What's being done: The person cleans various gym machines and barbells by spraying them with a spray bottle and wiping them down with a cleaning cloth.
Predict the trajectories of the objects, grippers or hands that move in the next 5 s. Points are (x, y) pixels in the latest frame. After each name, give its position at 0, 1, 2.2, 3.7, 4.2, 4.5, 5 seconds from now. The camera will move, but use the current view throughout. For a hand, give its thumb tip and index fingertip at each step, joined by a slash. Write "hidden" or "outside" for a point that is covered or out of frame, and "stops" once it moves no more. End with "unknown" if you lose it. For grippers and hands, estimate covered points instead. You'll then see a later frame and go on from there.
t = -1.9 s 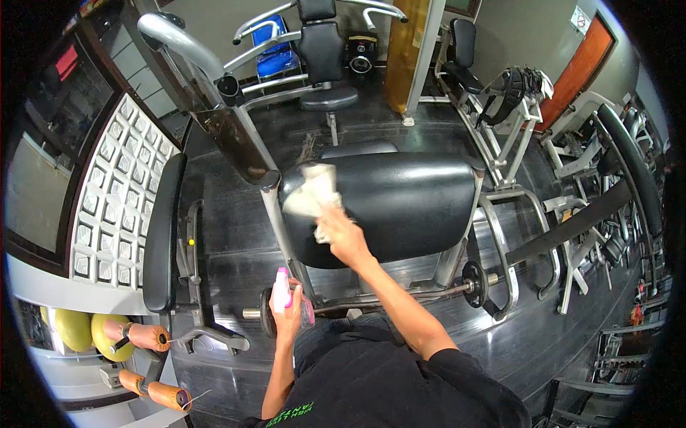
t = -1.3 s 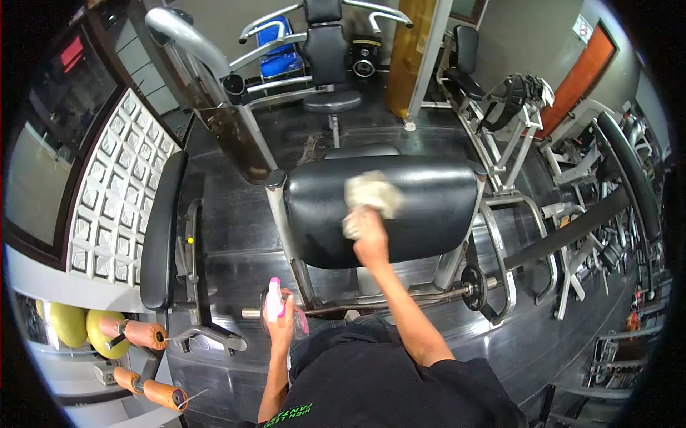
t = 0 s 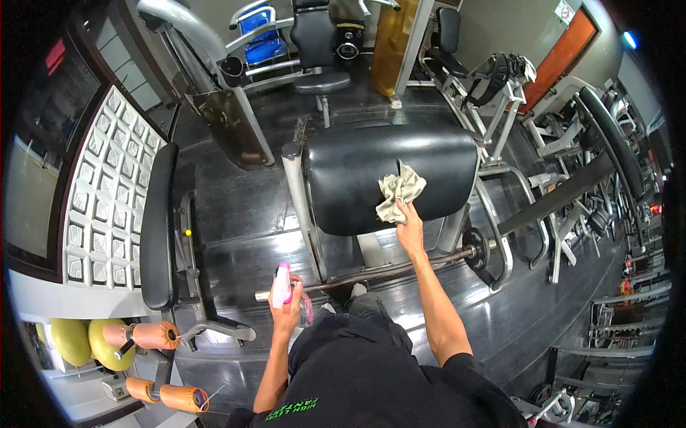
pink and white spray bottle: (285, 289) (330, 256) (329, 258) (289, 267) (308, 254) (346, 237) (403, 216)
off-white cleaning cloth: (399, 193) (419, 156) (417, 149) (325, 159) (363, 215) (418, 244) (478, 190)
left hand: (300, 283)/(297, 278) (345, 251)/(341, 247) (344, 251)/(338, 246) (302, 260)/(299, 256) (323, 254)/(319, 251) (361, 238)/(359, 233) (417, 216)/(413, 210)
right hand: (402, 223)/(398, 200) (414, 185)/(410, 159) (423, 169)/(423, 150) (337, 188)/(324, 177) (385, 221)/(391, 202) (442, 241)/(428, 233) (490, 184)/(481, 177)

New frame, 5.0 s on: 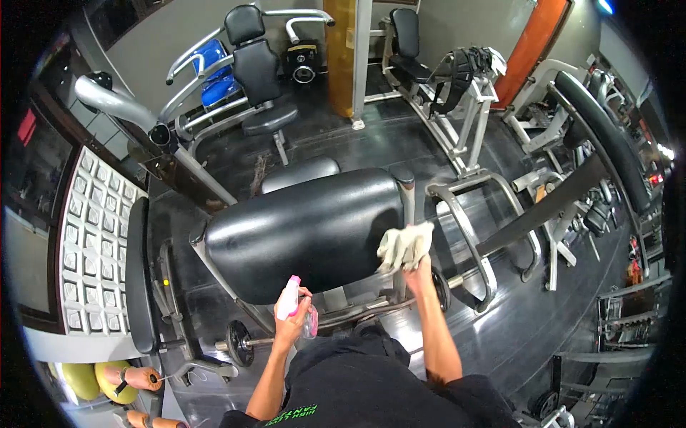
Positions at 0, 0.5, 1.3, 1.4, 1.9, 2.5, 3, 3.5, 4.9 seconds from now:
pink and white spray bottle: (292, 301) (313, 303) (264, 312) (255, 318) (243, 309) (260, 300) (255, 299) (268, 297) (255, 318)
off-white cleaning cloth: (404, 247) (343, 193) (324, 176) (351, 169) (263, 197) (352, 245) (383, 199) (404, 225) (383, 234)
left hand: (308, 299)/(304, 292) (328, 296)/(321, 289) (280, 306)/(273, 298) (271, 310)/(264, 303) (257, 305)/(252, 300) (276, 299)/(273, 293) (271, 298)/(269, 292) (286, 297)/(284, 290) (270, 315)/(266, 306)
right hand: (420, 239)/(409, 229) (333, 207)/(327, 194) (328, 173)/(324, 169) (351, 161)/(351, 159) (270, 195)/(257, 193) (359, 241)/(356, 222) (382, 210)/(384, 192) (411, 229)/(423, 214) (377, 261)/(386, 243)

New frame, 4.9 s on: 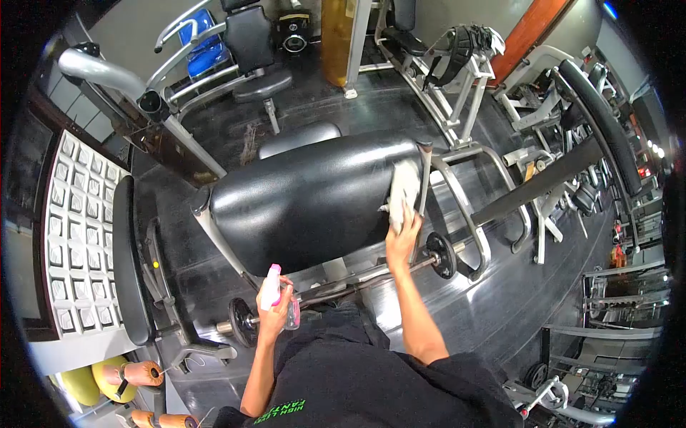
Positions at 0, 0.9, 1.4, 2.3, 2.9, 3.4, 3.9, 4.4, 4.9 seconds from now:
pink and white spray bottle: (274, 291) (271, 290) (266, 293) (258, 304) (243, 318) (246, 353) (257, 380) (228, 358) (196, 324)
off-white cleaning cloth: (402, 196) (356, 246) (298, 256) (407, 223) (378, 242) (288, 276) (358, 221) (371, 187) (262, 241)
left hand: (291, 287)/(286, 277) (286, 285)/(280, 276) (280, 286)/(276, 279) (270, 295)/(265, 287) (255, 308)/(249, 300) (257, 344)/(253, 339) (267, 374)/(253, 364) (238, 351)/(235, 348) (207, 321)/(204, 319)
right hand: (395, 223)/(406, 205) (352, 263)/(358, 245) (308, 268)/(303, 249) (397, 236)/(412, 231) (382, 250)/(387, 238) (302, 288)/(290, 274) (342, 235)/(352, 216) (368, 206)/(383, 190) (284, 243)/(271, 225)

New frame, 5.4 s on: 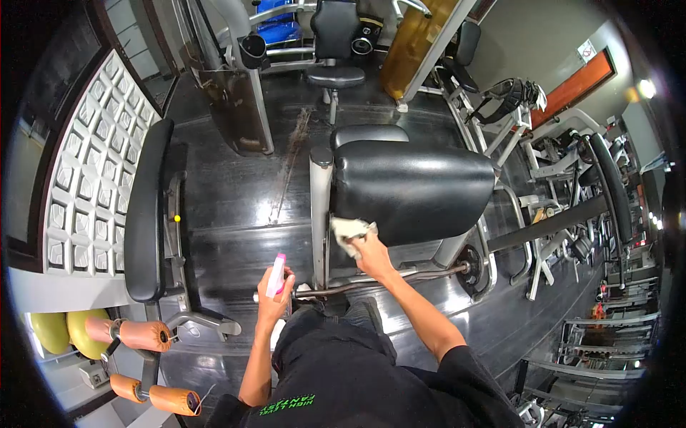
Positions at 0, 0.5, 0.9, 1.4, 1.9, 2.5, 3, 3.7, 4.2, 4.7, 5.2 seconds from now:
pink and white spray bottle: (277, 278) (274, 284) (258, 288) (266, 292) (279, 295) (308, 292) (320, 295) (311, 308) (281, 311) (260, 304) (242, 304)
off-white cleaning cloth: (350, 233) (344, 170) (341, 247) (346, 221) (403, 171) (397, 215) (381, 243) (344, 234) (316, 213) (311, 141) (287, 136)
left hand: (292, 277)/(289, 273) (289, 281)/(286, 276) (273, 284)/(270, 281) (281, 287)/(278, 283) (295, 293)/(291, 288) (324, 288)/(319, 284) (334, 292)/(330, 286) (325, 301)/(320, 297) (294, 304)/(289, 299) (273, 298)/(269, 295) (253, 298)/(249, 294)
right hand: (360, 252)/(350, 238) (352, 192)/(340, 176) (347, 261)/(338, 246) (355, 244)/(343, 229) (412, 189)/(418, 169) (406, 221)/(413, 204) (388, 260)/(387, 249) (352, 240)/(350, 224) (318, 231)/(313, 227) (321, 168)/(306, 159) (318, 131)/(304, 121)

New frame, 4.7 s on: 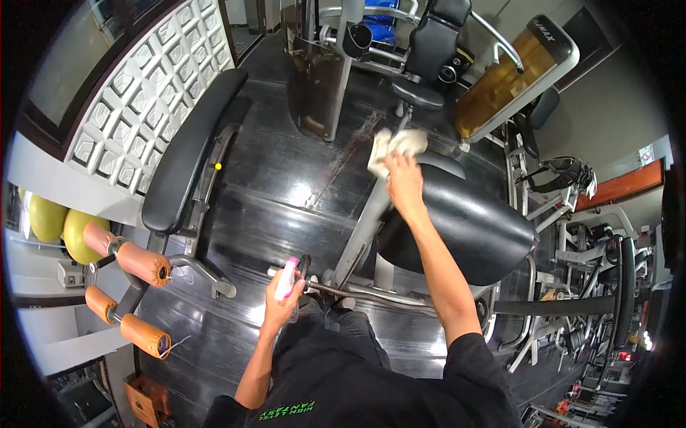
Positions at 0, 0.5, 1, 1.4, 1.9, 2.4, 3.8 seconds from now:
pink and white spray bottle: (287, 281) (268, 275) (287, 289) (347, 332) (443, 348) (480, 320) (518, 325)
off-white cleaning cloth: (394, 149) (373, 135) (386, 177) (361, 308) (458, 356) (495, 337) (545, 227)
left hand: (303, 281)/(299, 276) (281, 273)/(278, 267) (302, 287)/(298, 281) (362, 330)/(360, 325) (452, 351)/(451, 345) (487, 323)/(486, 317) (522, 322)/(520, 317)
right hand: (394, 177)/(384, 163) (404, 142)/(394, 127) (398, 209)/(386, 192) (379, 316)/(375, 302) (470, 358)/(462, 349) (508, 340)/(503, 330) (540, 235)/(539, 228)

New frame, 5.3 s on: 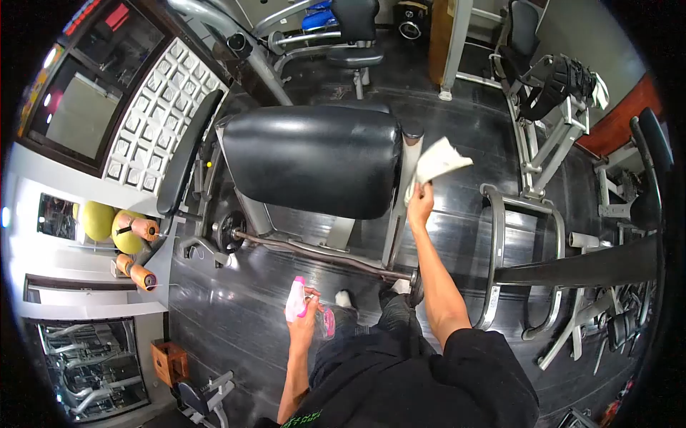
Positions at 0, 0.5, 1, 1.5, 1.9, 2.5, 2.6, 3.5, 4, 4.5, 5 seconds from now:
pink and white spray bottle: (301, 303) (253, 308) (247, 292) (235, 312) (233, 323) (313, 324) (333, 322) (400, 315) (394, 320) (367, 318) (345, 317)
off-white cleaning cloth: (437, 164) (397, 279) (374, 247) (307, 218) (310, 227) (403, 357) (410, 361) (435, 278) (436, 283) (452, 279) (397, 273)
left hand: (316, 300)/(312, 291) (265, 304)/(264, 297) (258, 293)/(257, 287) (245, 311)/(243, 304) (243, 320)/(242, 314) (321, 332)/(322, 325) (340, 331)/(340, 325) (410, 316)/(408, 310) (404, 321)/(403, 316) (378, 317)/(376, 313) (355, 315)/(352, 309)
right hand: (416, 189)/(417, 184) (399, 262)/(401, 260) (396, 238)/(387, 233) (311, 208)/(307, 204) (319, 230)/(315, 223) (417, 360)/(411, 349) (429, 365)/(421, 352) (432, 272)/(445, 268) (443, 265)/(447, 269) (467, 275)/(466, 272) (398, 287)/(397, 275)

